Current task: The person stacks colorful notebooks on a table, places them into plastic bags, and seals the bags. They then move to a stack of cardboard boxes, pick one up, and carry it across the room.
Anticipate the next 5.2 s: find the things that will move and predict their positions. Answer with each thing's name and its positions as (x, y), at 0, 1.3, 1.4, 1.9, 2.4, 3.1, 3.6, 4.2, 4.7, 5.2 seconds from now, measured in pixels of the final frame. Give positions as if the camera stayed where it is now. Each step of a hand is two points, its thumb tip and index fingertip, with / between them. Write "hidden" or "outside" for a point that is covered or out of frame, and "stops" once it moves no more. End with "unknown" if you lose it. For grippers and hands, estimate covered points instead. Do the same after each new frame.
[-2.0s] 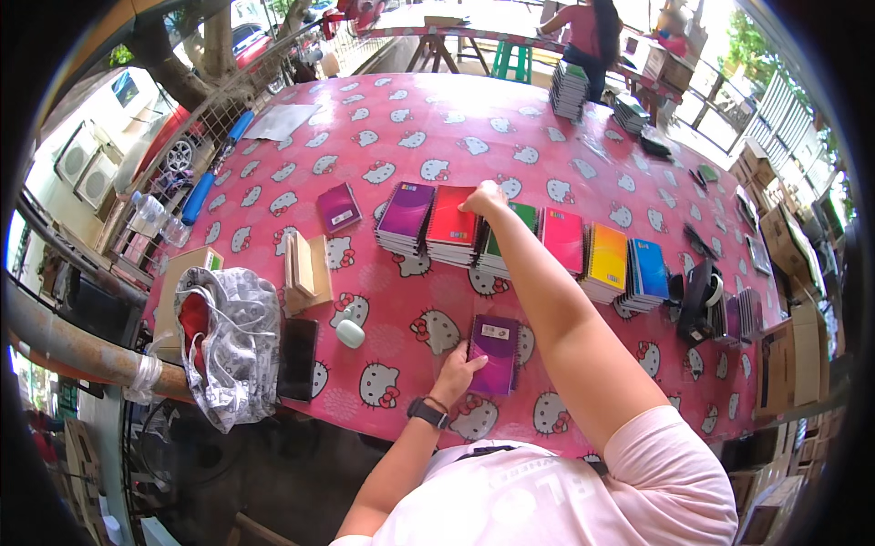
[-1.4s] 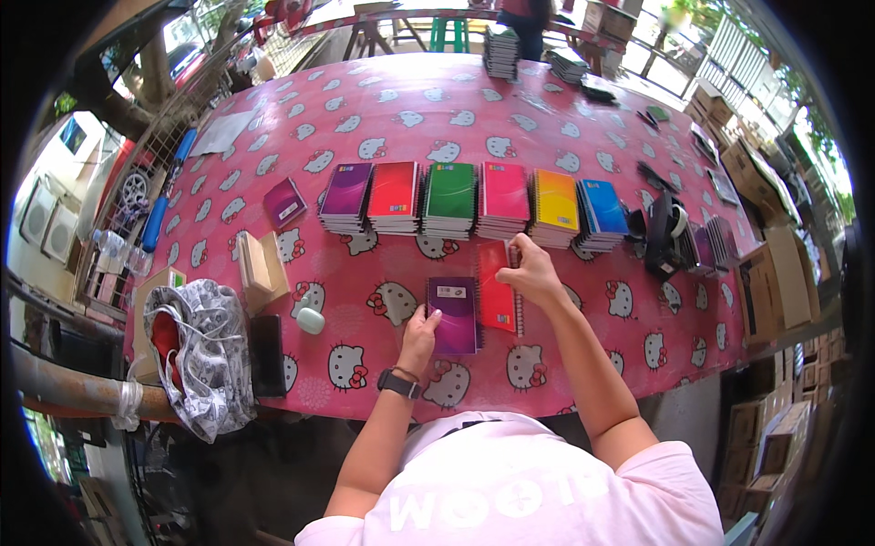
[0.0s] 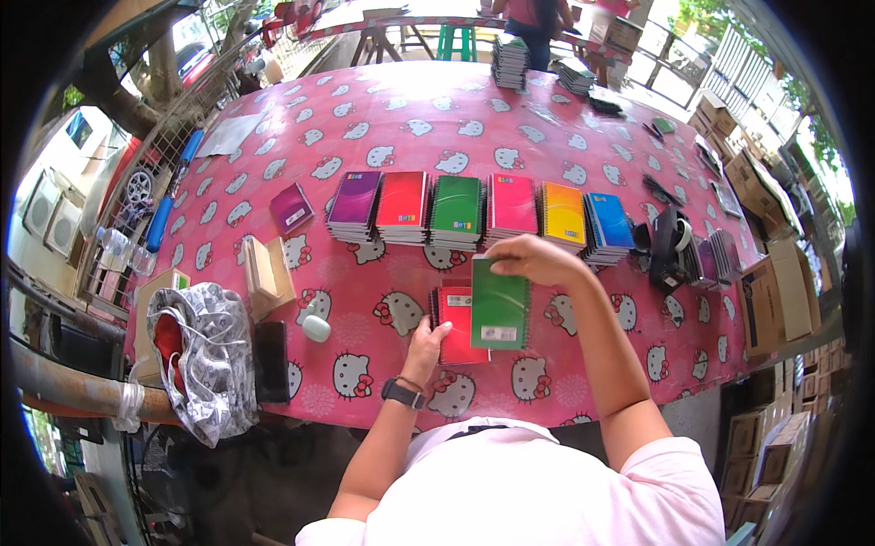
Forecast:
stack of colorful spiral notebooks: (458, 325) (467, 329) (466, 326) (469, 327) (467, 331) (482, 317) (480, 319) stops
green spiral notebook: (500, 303) (471, 330) (468, 324) (493, 313) (493, 318) hidden hidden hidden hidden hidden
pink spiral notebook: (513, 203) (495, 270) (468, 257) (466, 328) (467, 330) hidden hidden hidden hidden hidden
yellow spiral notebook: (563, 213) (563, 213) (563, 213) (564, 210) (516, 228) hidden hidden (486, 331) (508, 312) hidden
blue spiral notebook: (610, 221) (610, 221) (610, 221) (610, 221) (610, 221) (610, 221) (610, 221) (612, 223) (481, 323) (480, 324)
left hand: (447, 321)/(449, 314) (442, 312)/(449, 310) (421, 310)/(442, 311) (459, 322)/(449, 312) (451, 320)/(447, 313) (476, 349)/(462, 301) (485, 343)/(465, 304) (482, 326)/(478, 319) (472, 322)/(468, 311) (482, 359)/(465, 301)
right hand: (490, 266)/(485, 251) (514, 241)/(505, 229) (493, 248)/(498, 227) (550, 226)/(569, 210) (528, 244)/(537, 219) (497, 344)/(504, 283) (516, 356)/(517, 311) (612, 248)/(621, 235) (499, 349)/(518, 333) (484, 354)/(500, 303)

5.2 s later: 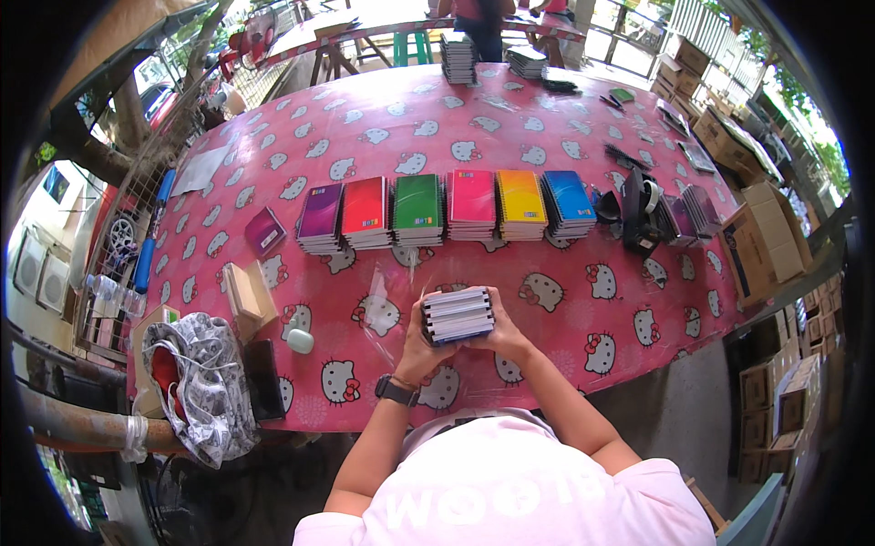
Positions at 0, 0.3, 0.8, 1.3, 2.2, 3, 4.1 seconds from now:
stack of colorful spiral notebooks: (458, 315) (458, 322) (451, 316) (453, 319) (458, 314) (456, 313) (469, 294)
blue spiral notebook: (452, 314) (452, 315) (452, 316) (454, 319) (459, 314) (457, 313) (466, 296)
clear plastic wrap: (431, 317) (449, 317) (470, 317) (475, 326) (488, 316) (484, 300) (417, 335)
left hand: (461, 349)/(436, 294) (468, 354)/(441, 306) (451, 304)/(447, 308) (443, 336)/(412, 305) (466, 328)/(422, 300) (454, 313)/(424, 296) (468, 297)/(437, 289)
right hand: (463, 343)/(471, 291) (462, 352)/(469, 300) (522, 307)/(525, 291) (528, 319)/(533, 312) (503, 285)/(521, 274) (465, 321)/(479, 282) (474, 295)/(468, 266)

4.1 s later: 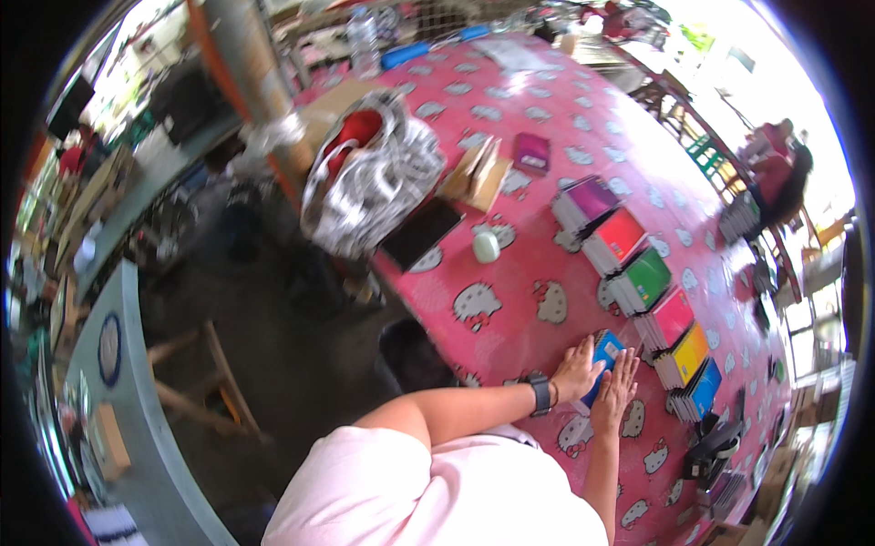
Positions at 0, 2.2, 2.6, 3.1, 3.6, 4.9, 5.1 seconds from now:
left hand: (600, 367)/(589, 337) (580, 340)/(589, 338) (595, 312)/(611, 310) (576, 341)/(588, 341) (582, 366)/(604, 336) (586, 385)/(610, 354) (585, 389)/(610, 362)
right hand: (608, 371)/(624, 351) (590, 363)/(589, 369) (595, 367)/(595, 378) (596, 371)/(593, 370) (572, 404)/(611, 362) (560, 391)/(620, 349) (559, 393)/(625, 354)

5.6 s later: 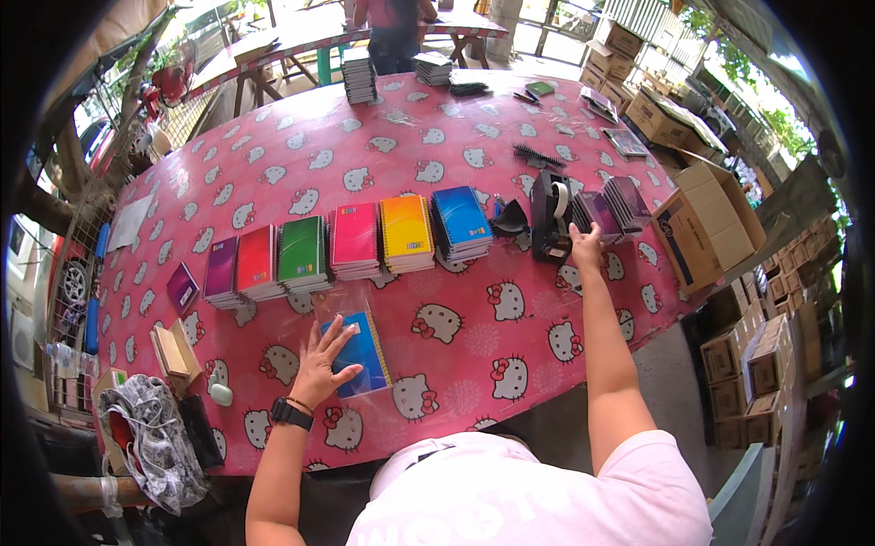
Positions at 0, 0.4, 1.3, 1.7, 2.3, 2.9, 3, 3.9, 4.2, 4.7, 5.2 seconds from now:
stack of colorful spiral notebooks: (355, 355) (355, 356) (360, 357) (344, 340) (347, 357) stops
clear plastic wrap: (353, 345) (352, 347) (360, 352) (346, 328) (346, 343) (346, 339) (347, 340) (352, 338) (356, 336) (351, 334) (356, 352)
left hand: (363, 372)/(353, 329) (361, 372)/(351, 330) (340, 384)/(327, 349) (367, 366)/(321, 322) (358, 394)/(333, 353) (350, 406)/(358, 359) (348, 406)/(358, 361) (347, 405)/(361, 358) (348, 406)/(360, 353) (366, 369)/(323, 316) (356, 366)/(353, 355)
right hand: (572, 228)/(593, 219) (561, 253)/(572, 247) (407, 370)/(395, 341) (367, 368)/(360, 313) (407, 376)/(365, 362) (406, 354)/(372, 330) (464, 273)/(459, 246) (383, 292)/(394, 296) (371, 340)/(398, 307) (365, 314)/(366, 311) (370, 387)/(355, 351)

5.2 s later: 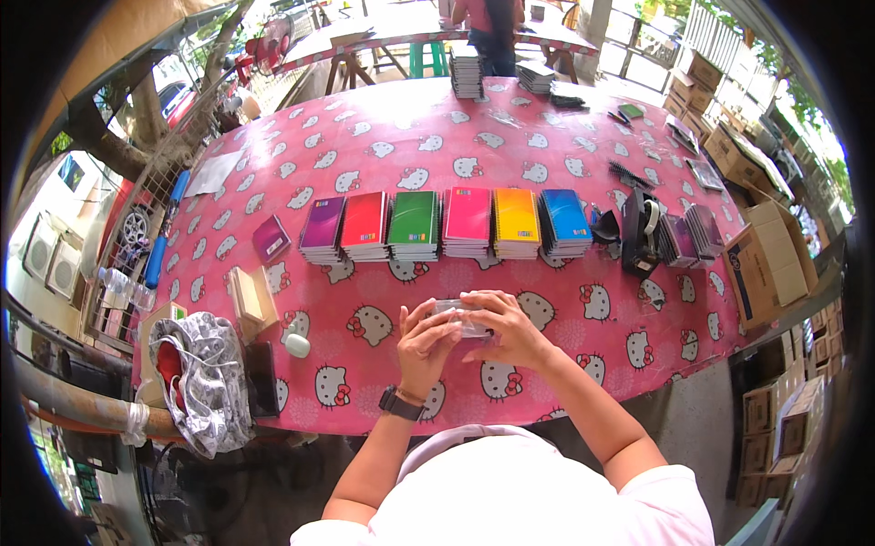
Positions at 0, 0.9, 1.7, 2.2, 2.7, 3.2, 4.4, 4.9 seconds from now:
stack of colorful spiral notebooks: (462, 322) (459, 323) (457, 324) (460, 325) (487, 313) (488, 321) (488, 321) (482, 316)
clear plastic wrap: (462, 319) (456, 322) (457, 323) (463, 324) (484, 301) (488, 301) (491, 295) (479, 303)
left hand: (458, 333)/(459, 322) (483, 361)/(467, 315) (484, 361)/(472, 314) (474, 353)/(452, 296) (493, 348)/(454, 274) (474, 276)/(468, 245) (485, 280)/(482, 257) (431, 330)/(449, 311)
right hand: (468, 356)/(463, 318) (647, 234)/(651, 236) (457, 315)/(464, 301) (496, 294)/(502, 286) (501, 345)/(502, 299) (505, 272)/(512, 263) (534, 264)/(529, 257) (533, 350)/(498, 331)

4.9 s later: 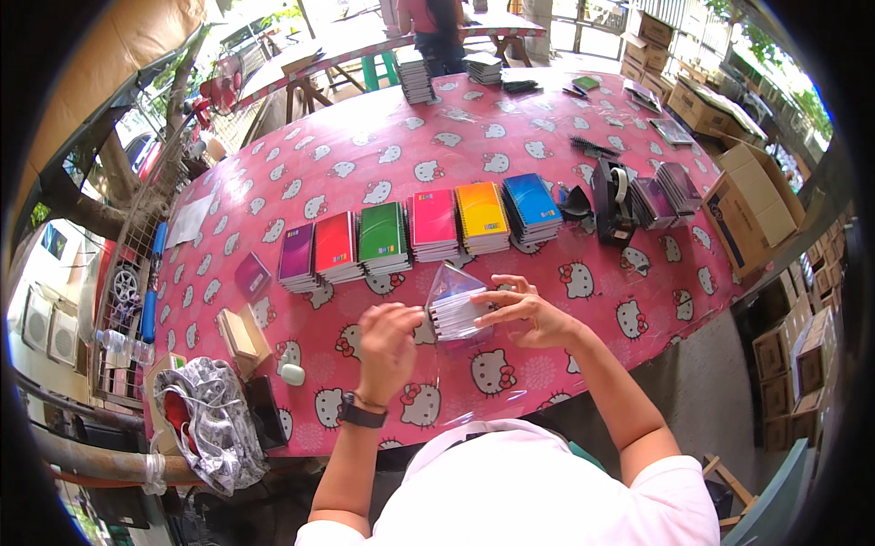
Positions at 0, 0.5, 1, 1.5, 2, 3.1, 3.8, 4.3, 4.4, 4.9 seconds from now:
clear plastic wrap: (457, 303) (462, 304) (466, 304) (464, 304) (467, 303) (467, 322) (463, 314) (461, 325) stops
left hand: (412, 338)/(425, 317) (441, 361)/(470, 319) (445, 360)/(471, 324) (445, 367)/(471, 322) (452, 367)/(471, 313) (468, 337)/(463, 301) (454, 302)/(400, 270) (488, 360)/(474, 324) (486, 361)/(474, 324) (491, 357)/(480, 321)
right hand: (519, 340)/(479, 327) (511, 354)/(468, 337) (626, 210)/(630, 218) (540, 250)/(541, 255) (490, 312)/(512, 277) (486, 343)/(468, 307) (464, 308)/(469, 291) (532, 261)/(532, 240) (606, 221)/(608, 216) (620, 243)/(619, 246)

